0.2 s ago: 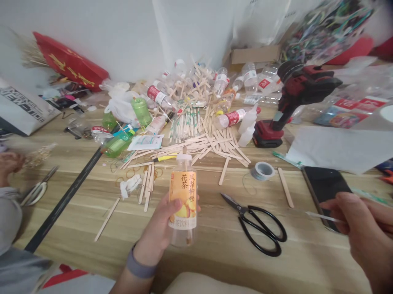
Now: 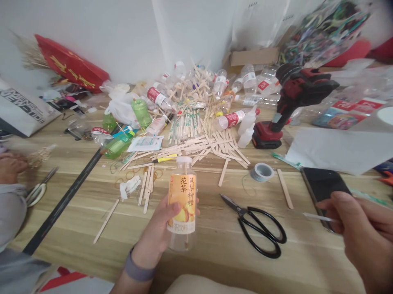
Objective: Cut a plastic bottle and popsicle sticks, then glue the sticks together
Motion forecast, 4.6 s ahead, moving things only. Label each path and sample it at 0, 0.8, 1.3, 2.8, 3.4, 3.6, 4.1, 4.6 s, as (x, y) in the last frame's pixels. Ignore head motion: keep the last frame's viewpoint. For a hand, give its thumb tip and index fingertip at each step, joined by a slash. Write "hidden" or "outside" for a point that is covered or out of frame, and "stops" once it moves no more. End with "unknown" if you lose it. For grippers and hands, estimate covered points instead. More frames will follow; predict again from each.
clear plastic tea bottle with yellow label: (182, 204) (208, 227) (200, 220) (183, 187) (181, 188) (183, 189) (181, 188) (180, 189)
left hand: (182, 203)/(190, 194) (216, 253)/(210, 200) (205, 226)/(211, 206) (181, 183)/(187, 179) (180, 185)/(186, 180) (181, 186)/(186, 180) (179, 186)/(185, 182) (177, 184)/(186, 182)
right hand: (340, 199)/(323, 204) (248, 180)/(241, 176) (220, 207)/(213, 209) (213, 220)/(210, 226) (212, 222)/(207, 232) (210, 221)/(209, 230) (213, 221)/(212, 240) (213, 225)/(210, 234)

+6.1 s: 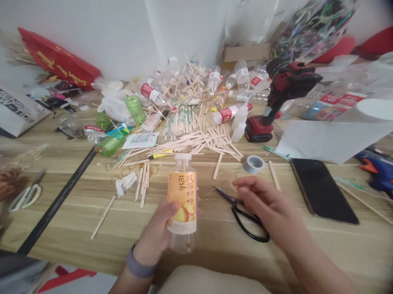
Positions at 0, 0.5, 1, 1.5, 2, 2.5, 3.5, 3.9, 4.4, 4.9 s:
clear plastic tea bottle with yellow label: (182, 203) (178, 188) (178, 185) (176, 185) (177, 186) (178, 185) (179, 185) (180, 185) (180, 186) (182, 188)
white plastic pull ring on a string: (279, 181) (244, 175) (232, 167) (232, 167) (232, 167) (232, 167) (212, 172) (207, 176) (194, 174) (192, 173)
left hand: (180, 201)/(193, 195) (172, 184)/(187, 182) (175, 185)/(183, 177) (173, 185)/(180, 175) (175, 186)/(181, 174) (177, 186)/(183, 175) (178, 187)/(186, 176) stops
right hand: (236, 188)/(234, 185) (240, 182)/(235, 173) (208, 210)/(209, 219) (213, 210)/(209, 224) (205, 215)/(204, 215) (212, 207)/(213, 233) (211, 205)/(208, 225) (212, 203)/(214, 229) (208, 210)/(210, 221) (213, 206)/(211, 231)

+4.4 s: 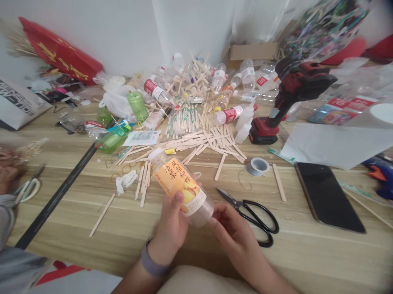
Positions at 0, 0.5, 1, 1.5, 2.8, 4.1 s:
clear plastic tea bottle with yellow label: (182, 187) (184, 189) (184, 190) (192, 199) (159, 192) (181, 182)
white plastic pull ring on a string: (196, 176) (195, 174) (194, 172) (212, 181) (368, 183) (220, 200)
left hand: (181, 188)/(188, 177) (181, 190)/(189, 177) (182, 190)/(191, 180) (185, 196)/(201, 193) (152, 188)/(167, 183) (179, 182)/(185, 174)
right hand: (211, 213)/(211, 224) (216, 210)/(212, 234) (208, 220)/(208, 235) (224, 186)/(223, 178) (378, 166)/outside (210, 206)/(210, 213)

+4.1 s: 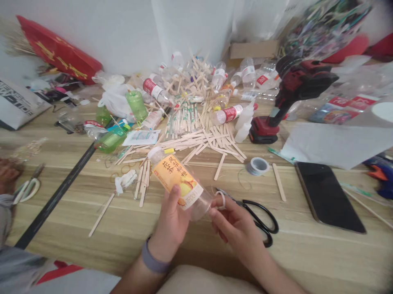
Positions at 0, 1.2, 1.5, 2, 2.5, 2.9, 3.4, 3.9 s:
clear plastic tea bottle with yellow label: (180, 182) (179, 184) (180, 185) (177, 184) (181, 186) (181, 186) (183, 187) (185, 189)
white plastic pull ring on a string: (219, 200) (219, 204) (220, 204) (215, 196) (208, 186) stops
left hand: (178, 182)/(184, 174) (179, 185)/(185, 173) (180, 187)/(187, 175) (175, 185)/(181, 173) (178, 187)/(184, 173) (178, 187)/(186, 174) (181, 190)/(191, 177) (183, 191)/(193, 178)
right hand: (209, 206)/(209, 213) (206, 212)/(208, 216) (212, 210)/(210, 223) (222, 200)/(217, 203) (217, 209)/(214, 228) (215, 211)/(213, 233) (212, 215)/(211, 221) (216, 212)/(216, 236)

